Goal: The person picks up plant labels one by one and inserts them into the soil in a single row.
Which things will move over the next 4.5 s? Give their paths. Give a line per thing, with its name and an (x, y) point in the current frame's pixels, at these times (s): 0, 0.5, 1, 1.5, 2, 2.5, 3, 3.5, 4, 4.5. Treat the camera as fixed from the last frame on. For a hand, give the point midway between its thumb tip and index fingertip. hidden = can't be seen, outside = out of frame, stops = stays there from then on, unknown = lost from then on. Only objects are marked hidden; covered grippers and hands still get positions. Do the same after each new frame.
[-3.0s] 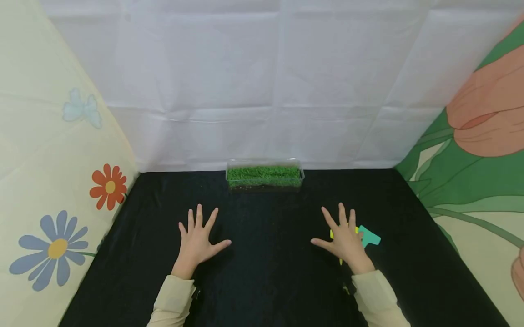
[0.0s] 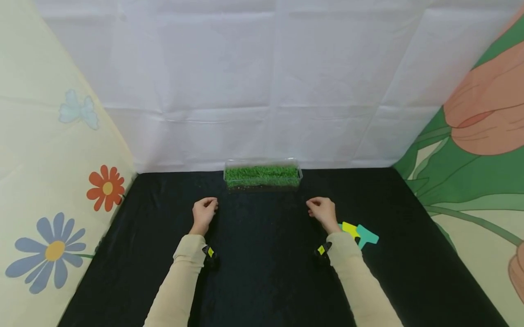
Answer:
left hand: (227, 200) (229, 192) (232, 184) (235, 180) (236, 180) (236, 181) (236, 182) (236, 183) stops
right hand: (319, 202) (317, 196) (313, 185) (309, 177) (309, 176) (310, 177) (310, 179) (310, 180) stops

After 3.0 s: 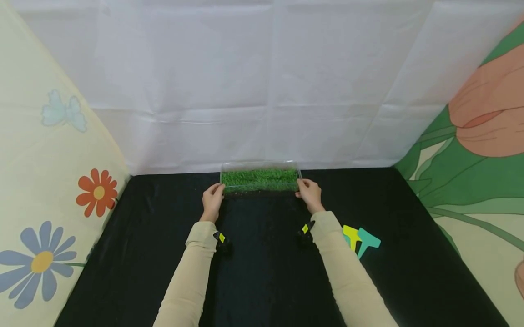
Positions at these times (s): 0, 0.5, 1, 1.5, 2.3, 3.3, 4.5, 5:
clear plastic planter tray with grass: (260, 179) (261, 180) (261, 182) (261, 183) (261, 186) (262, 189) stops
left hand: (233, 184) (233, 186) (233, 187) (233, 189) (233, 192) (232, 195) stops
right hand: (309, 180) (310, 182) (310, 184) (311, 185) (312, 188) (313, 190) (313, 193) (313, 194)

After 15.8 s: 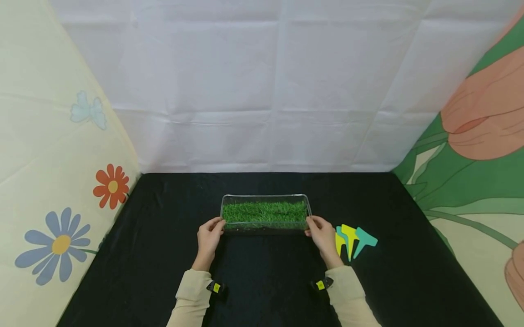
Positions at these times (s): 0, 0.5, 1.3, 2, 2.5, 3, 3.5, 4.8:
left hand: (234, 219) (234, 220) (233, 221) (233, 221) (233, 222) (233, 223) (233, 223) (222, 225)
right hand: (318, 217) (319, 217) (319, 217) (319, 217) (319, 217) (319, 217) (319, 218) (332, 227)

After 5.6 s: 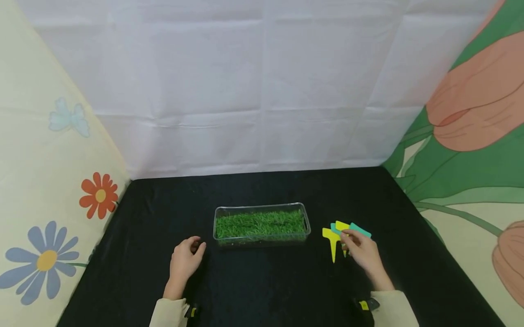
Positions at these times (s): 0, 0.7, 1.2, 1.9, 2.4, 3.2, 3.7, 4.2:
right hand: (353, 233) (371, 229) (377, 229) (378, 232) (376, 233) (379, 234) (382, 230) (382, 224)

